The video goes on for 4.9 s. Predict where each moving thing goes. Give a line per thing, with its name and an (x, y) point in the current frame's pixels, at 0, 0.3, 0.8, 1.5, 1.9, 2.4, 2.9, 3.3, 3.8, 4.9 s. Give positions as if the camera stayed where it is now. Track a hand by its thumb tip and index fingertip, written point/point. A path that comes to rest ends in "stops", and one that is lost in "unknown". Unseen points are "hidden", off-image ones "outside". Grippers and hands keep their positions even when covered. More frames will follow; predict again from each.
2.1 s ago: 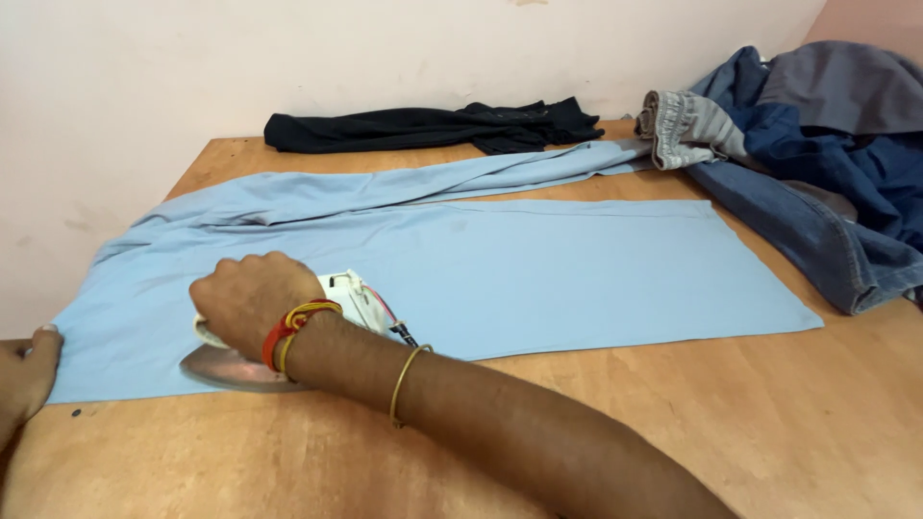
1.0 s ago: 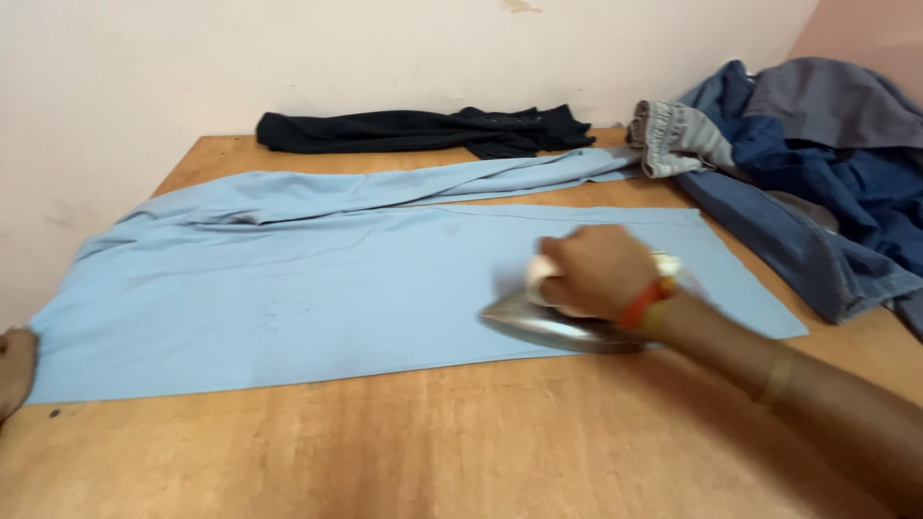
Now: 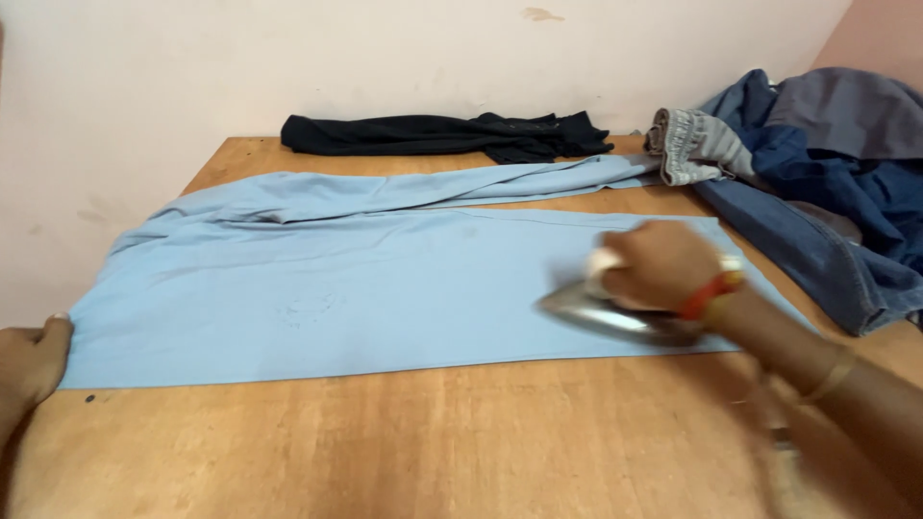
electric clothes iron: (637, 300) (752, 312) (479, 290) (554, 339) (745, 324) (417, 275) (385, 284) (509, 287) (545, 293) (726, 348)
left hand: (60, 314)/(65, 352) (55, 316)/(67, 352) (66, 311)/(63, 348) (78, 307)/(75, 330) (64, 304)/(88, 338) (81, 311)/(79, 334) (79, 310)/(74, 330) (62, 308)/(65, 328) (64, 309)/(72, 332) (78, 304)/(89, 323)
right hand: (606, 280)/(607, 261) (714, 287)/(722, 265) (446, 258)/(463, 252) (524, 319)/(530, 297) (712, 292)/(717, 274) (379, 247)/(395, 240) (341, 259)/(360, 249) (477, 261)/(490, 250) (519, 263)/(534, 251) (694, 325)/(689, 296)

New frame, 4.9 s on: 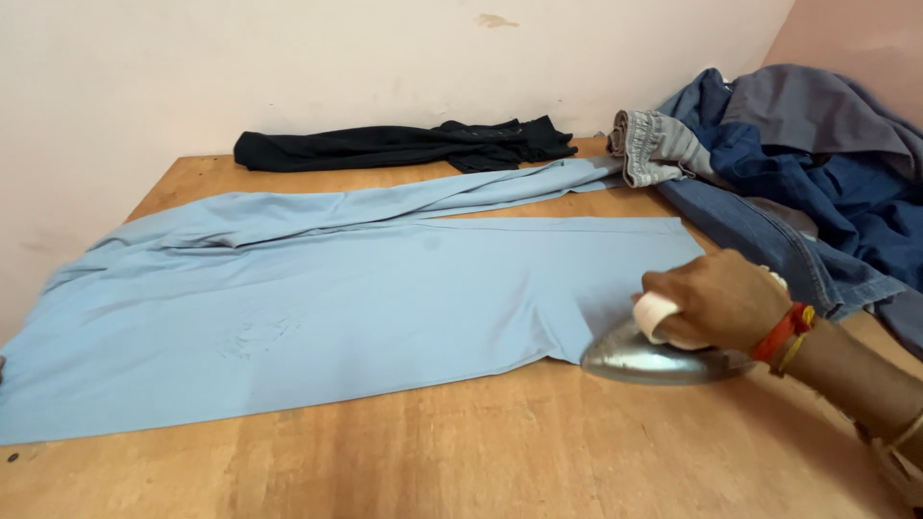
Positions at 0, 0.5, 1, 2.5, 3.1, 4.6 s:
electric clothes iron: (681, 342) (616, 287) (604, 269) (385, 271) (313, 344) (658, 280)
right hand: (650, 321)/(643, 293) (586, 251)/(602, 251) (567, 234)/(587, 228) (348, 236)/(366, 233) (273, 326)/(297, 304) (623, 252)/(638, 241)

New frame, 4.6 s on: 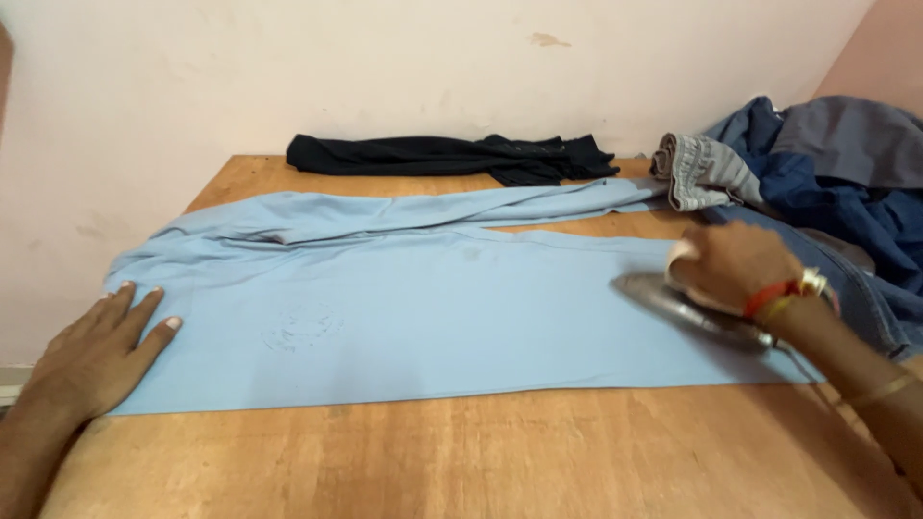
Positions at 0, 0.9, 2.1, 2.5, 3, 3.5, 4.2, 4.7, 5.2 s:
electric clothes iron: (710, 303) (446, 294) (702, 316) (701, 290) (733, 313) (718, 308) (731, 302) (674, 268) (671, 290)
left hand: (172, 328)/(153, 293) (168, 324)/(150, 289) (408, 297)/(399, 277) (585, 314)/(569, 275) (586, 313)/(571, 274) (587, 317)/(570, 276) (583, 312)/(560, 274) (593, 297)/(579, 254) (598, 299)/(570, 251)
right hand: (674, 270)/(689, 260) (414, 265)/(432, 257) (670, 292)/(672, 276) (673, 245)/(689, 245) (701, 283)/(705, 268) (691, 264)/(706, 263) (702, 248)/(713, 253) (664, 201)/(675, 190) (649, 221)/(649, 228)

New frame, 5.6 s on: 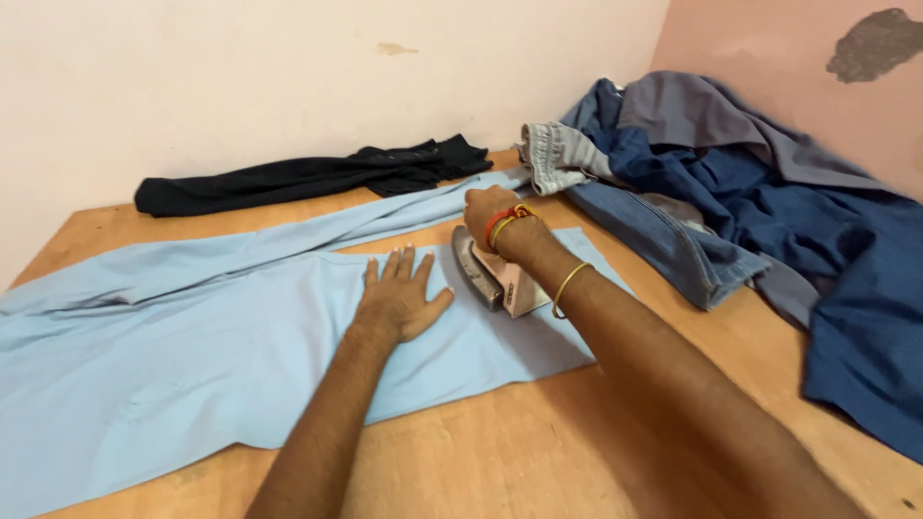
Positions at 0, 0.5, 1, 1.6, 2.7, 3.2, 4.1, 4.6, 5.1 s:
electric clothes iron: (498, 267) (468, 271) (451, 268) (457, 260) (541, 264) (570, 257) (477, 328) (620, 301) (458, 339)
light blue trousers: (288, 326) (288, 326) (269, 315) (268, 325) (258, 325) stops
left hand: (451, 293)/(428, 253) (427, 287)/(400, 250) (393, 269)/(361, 238) (353, 289)/(322, 259) (350, 287)/(317, 256) (348, 284)/(316, 255) stops
right hand: (473, 214)/(475, 209) (435, 214)/(444, 216) (419, 208)/(425, 209) (423, 205)/(430, 206) (507, 210)/(510, 208) (540, 204)/(539, 200) (432, 271)/(438, 269) (579, 244)/(580, 246) (409, 286)/(411, 282)

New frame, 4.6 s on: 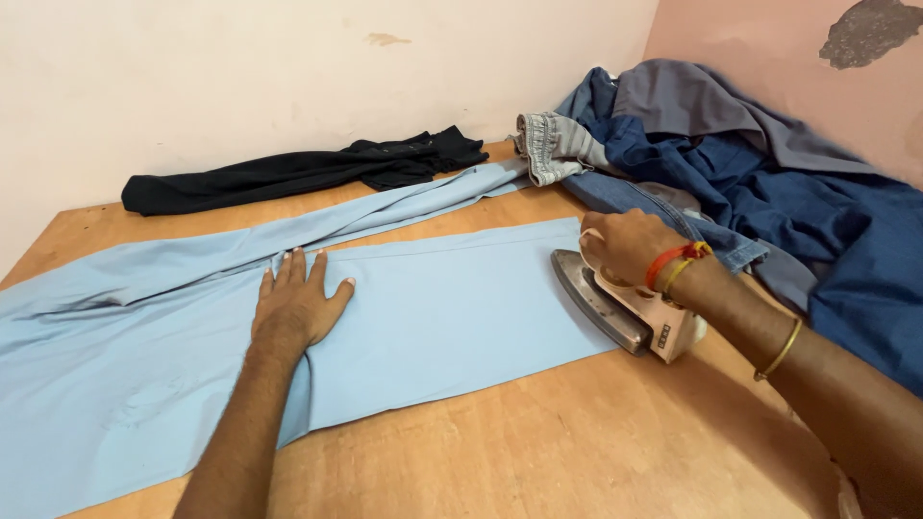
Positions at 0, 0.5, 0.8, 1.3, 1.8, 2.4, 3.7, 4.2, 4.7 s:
electric clothes iron: (627, 300) (467, 339) (447, 375) (638, 312) (488, 293) (470, 373) (490, 270) (477, 358) (425, 246)
right hand: (586, 243)/(587, 244) (417, 286)/(419, 282) (391, 323)/(396, 319) (593, 256)/(600, 260) (439, 270)/(466, 251) (416, 365)/(451, 336) (440, 245)/(469, 237) (434, 355)/(459, 326) (374, 226)/(406, 214)

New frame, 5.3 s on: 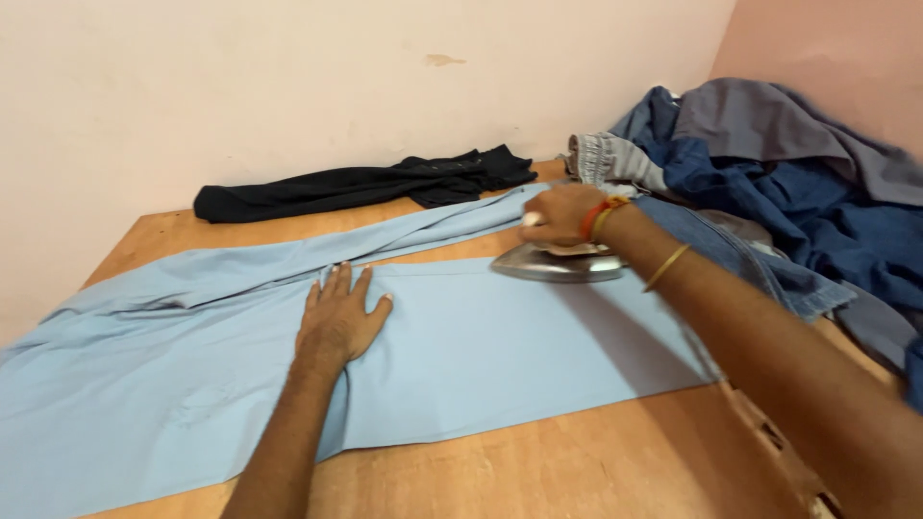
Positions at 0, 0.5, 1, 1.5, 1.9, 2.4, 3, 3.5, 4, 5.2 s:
electric clothes iron: (562, 248) (595, 247) (440, 265) (592, 278) (608, 275) (470, 275) (607, 270) (519, 298) (451, 291) (441, 281)
right hand: (521, 237)/(536, 227) (551, 229)/(565, 222) (381, 240)/(410, 236) (534, 262)/(552, 240) (560, 259)/(576, 241) (413, 240)/(441, 247) (550, 245)/(573, 231) (466, 277)/(499, 258) (388, 267)/(422, 259) (378, 254)/(412, 254)

